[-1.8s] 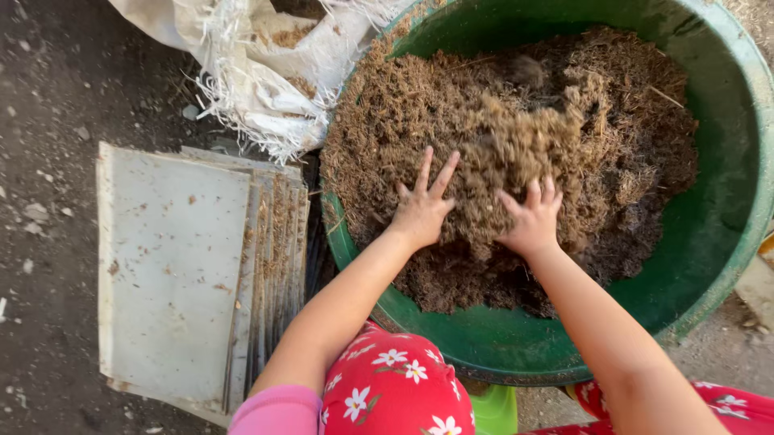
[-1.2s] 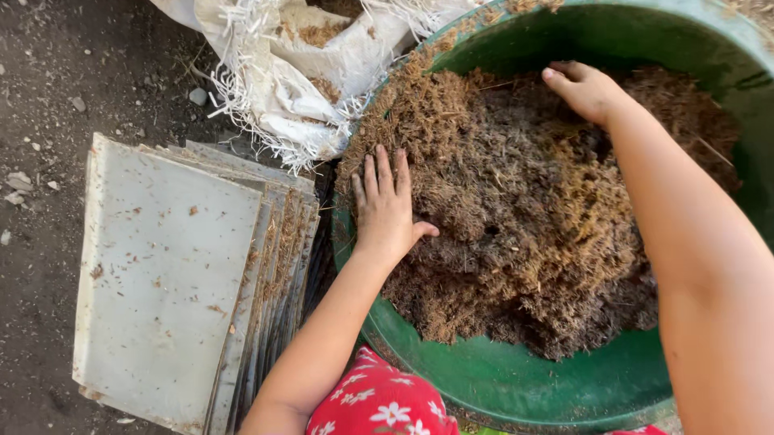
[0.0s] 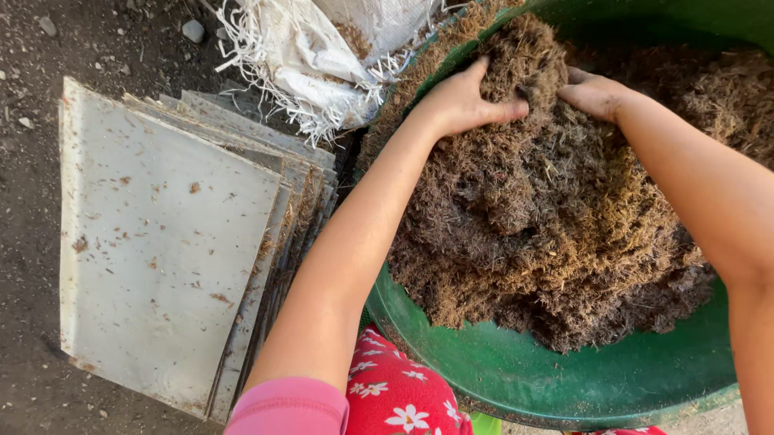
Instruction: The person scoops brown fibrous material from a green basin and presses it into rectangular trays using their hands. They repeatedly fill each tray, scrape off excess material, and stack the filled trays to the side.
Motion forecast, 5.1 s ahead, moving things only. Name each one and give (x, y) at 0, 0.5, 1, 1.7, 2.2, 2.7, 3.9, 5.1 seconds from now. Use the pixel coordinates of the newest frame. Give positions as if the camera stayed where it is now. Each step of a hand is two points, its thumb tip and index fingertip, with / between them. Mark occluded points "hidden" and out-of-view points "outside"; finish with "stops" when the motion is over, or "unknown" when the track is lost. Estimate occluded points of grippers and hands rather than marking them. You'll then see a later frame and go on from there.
brown fibrous material: (526, 73) (533, 77) (566, 84) (618, 248) (579, 201) (568, 204) (587, 201) (566, 177)
left hand: (526, 116)/(482, 56) (528, 95)/(478, 55) (578, 118)/(537, 36) (580, 299)/(617, 204) (559, 212)/(578, 168) (647, 112)/(636, 60) (576, 237)/(635, 190) (454, 226)/(520, 165)
right hand: (543, 89)/(559, 67) (565, 67)/(564, 66) (588, 48)/(567, 54) (645, 237)/(595, 224) (601, 251)/(595, 225) (650, 241)/(673, 237) (649, 207)/(667, 187) (601, 189)/(624, 193)

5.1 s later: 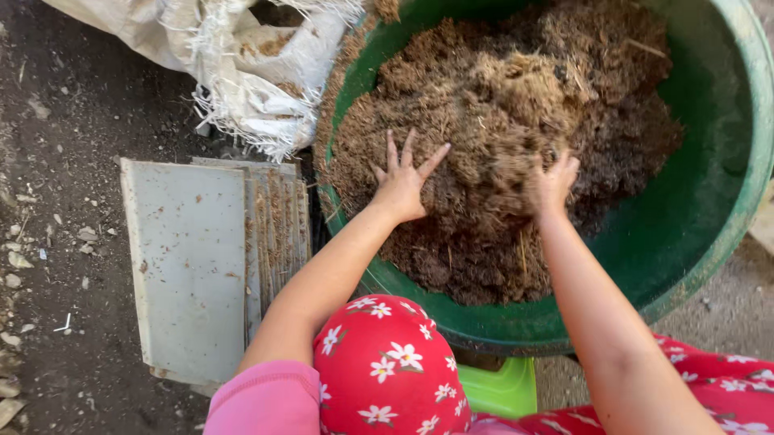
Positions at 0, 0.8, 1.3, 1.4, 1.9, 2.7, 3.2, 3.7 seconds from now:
brown fibrous material: (502, 145) (462, 100) (444, 77) (452, 73) (479, 195) (524, 179) stops
left hand: (420, 212)/(449, 145) (442, 121)/(413, 55) (444, 112)/(427, 71) (451, 117)/(427, 67) (461, 238)/(454, 186) (384, 145)/(377, 88) (359, 158)/(353, 106) (375, 166)/(373, 114)
right hand: (546, 147)/(571, 144) (425, 89)/(451, 36) (454, 99)/(454, 44) (462, 95)/(462, 33) (484, 239)/(486, 182) outside outside outside

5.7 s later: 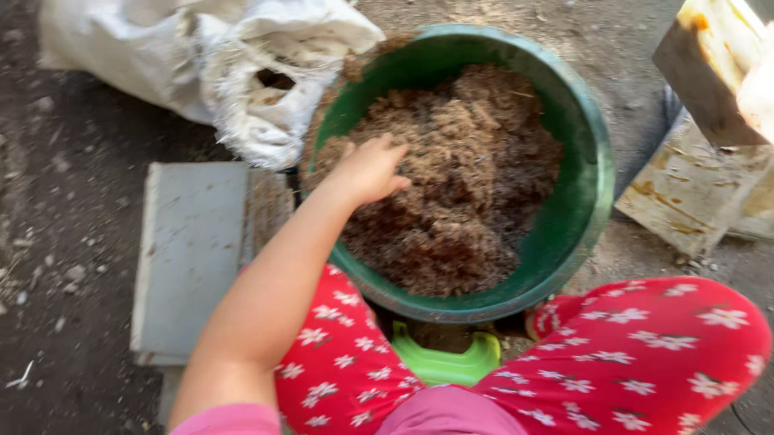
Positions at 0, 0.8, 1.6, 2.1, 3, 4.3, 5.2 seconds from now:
rectangular metal tray: (716, 70) (413, 154) (418, 154) (414, 172) (430, 172) stops
brown fibrous material: (447, 181) (447, 181) (461, 206) (388, 190) (365, 185) (452, 221) (480, 207)
left hand: (405, 185)/(403, 146) (331, 140)/(320, 126) (363, 194)/(359, 184) (358, 218)/(354, 208) (358, 240)/(355, 218) (368, 232)/(353, 220) (439, 175)/(439, 176)
right hand: (698, 79)/(740, 42) (403, 183)/(414, 168) (463, 221)/(466, 205) (386, 204)/(395, 172) (361, 203)/(361, 186) (423, 215)/(437, 190) (410, 259)/(450, 238)

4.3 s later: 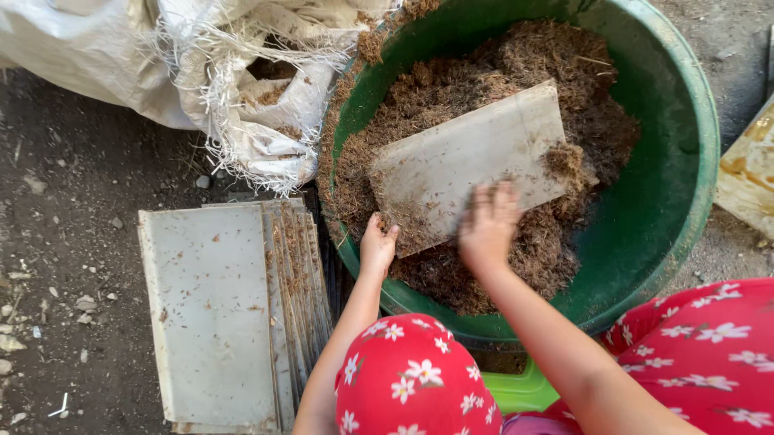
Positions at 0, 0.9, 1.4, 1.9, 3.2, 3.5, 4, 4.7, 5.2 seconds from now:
rectangular metal tray: (469, 167) (457, 171) (459, 148) (413, 124) (461, 191) (452, 197) (470, 182) (463, 179) (471, 185)
brown fibrous material: (508, 224) (545, 207) (545, 207) (549, 209) (395, 153) (555, 160) (396, 182) (389, 212) (580, 162)
left hand: (397, 227)/(377, 213) (485, 164)/(482, 162) (515, 104)/(515, 105) (312, 88)/(290, 71) (359, 219)/(343, 215) (358, 214)/(345, 206) (358, 205)/(341, 189) (343, 206)/(361, 191) (382, 207)/(373, 201)
right hand: (465, 209)/(480, 179) (450, 257)/(492, 227) (447, 265)/(468, 224) (503, 205)/(539, 181) (398, 161)/(393, 151) (528, 147)/(538, 123) (412, 197)/(404, 188) (375, 232)/(367, 215) (565, 157)/(582, 140)

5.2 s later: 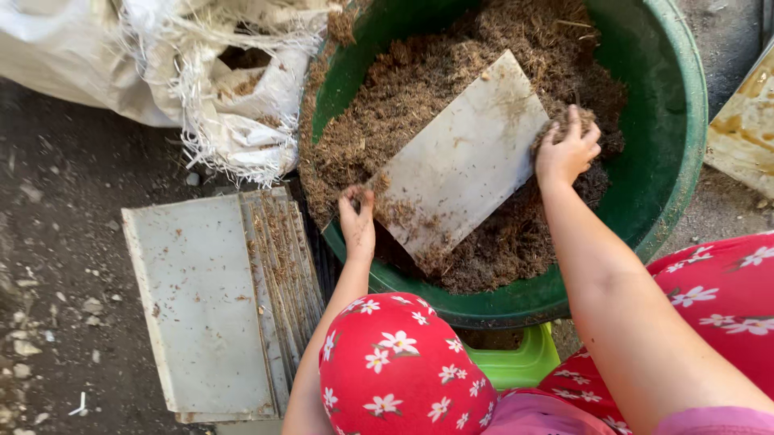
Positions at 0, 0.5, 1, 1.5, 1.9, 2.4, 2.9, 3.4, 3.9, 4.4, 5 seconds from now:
rectangular metal tray: (460, 163) (446, 81) (446, 137) (454, 136) (459, 133) (459, 153) (464, 147) (460, 157) (473, 139) (473, 143) (463, 140)
brown fibrous material: (568, 130) (484, 180) (512, 208) (505, 199) (408, 165) (556, 104) (397, 184) (564, 118) (459, 172) (413, 193) (527, 200)
left hand: (371, 192)/(363, 186) (336, 99)/(330, 79) (348, 228)/(357, 205) (393, 197)/(387, 182) (400, 210)/(394, 193) (410, 222)/(400, 205) (406, 220)/(391, 202) (403, 220)/(392, 205) (413, 223)/(409, 211) (410, 231)/(413, 216) (401, 218)/(401, 204)
right hand: (552, 127)/(570, 108) (470, 248)/(510, 203) (483, 251)/(502, 208) (497, 214)/(525, 170) (379, 201)/(385, 169) (521, 113)/(527, 88) (399, 202)/(399, 194) (537, 112)/(550, 92) (456, 165)/(467, 138) (386, 191)/(367, 171) (504, 193)/(550, 173)

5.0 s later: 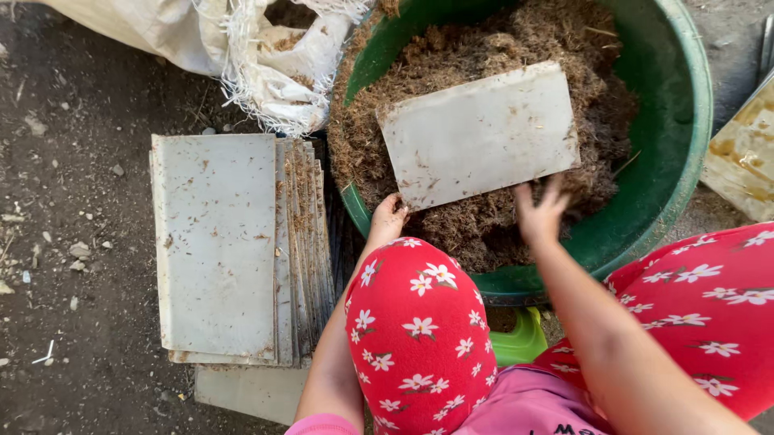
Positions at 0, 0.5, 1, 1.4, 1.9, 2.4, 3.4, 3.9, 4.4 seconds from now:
rectangular metal tray: (479, 135) (479, 132) (497, 135) (483, 146) (456, 156) (455, 157) (465, 78) (422, 85) (334, 222)
brown fibrous material: (532, 199) (481, 195) (397, 122) (546, 97) (504, 159) (528, 122) stops
left hand: (409, 204)/(411, 190) (411, 194)/(410, 182) (409, 197)/(397, 184) (410, 201)/(401, 190) (386, 214)/(374, 204) (382, 211)/(363, 201) (364, 56)/(362, 47) (367, 28)/(351, 11) unknown
right hand: (512, 190)/(556, 177) (473, 215)/(488, 181) (381, 161)/(372, 138) (516, 96)/(533, 76) (480, 167)/(479, 140) (408, 151)/(417, 111) (468, 219)/(485, 195) (461, 199)/(479, 181) (445, 173)/(457, 174)

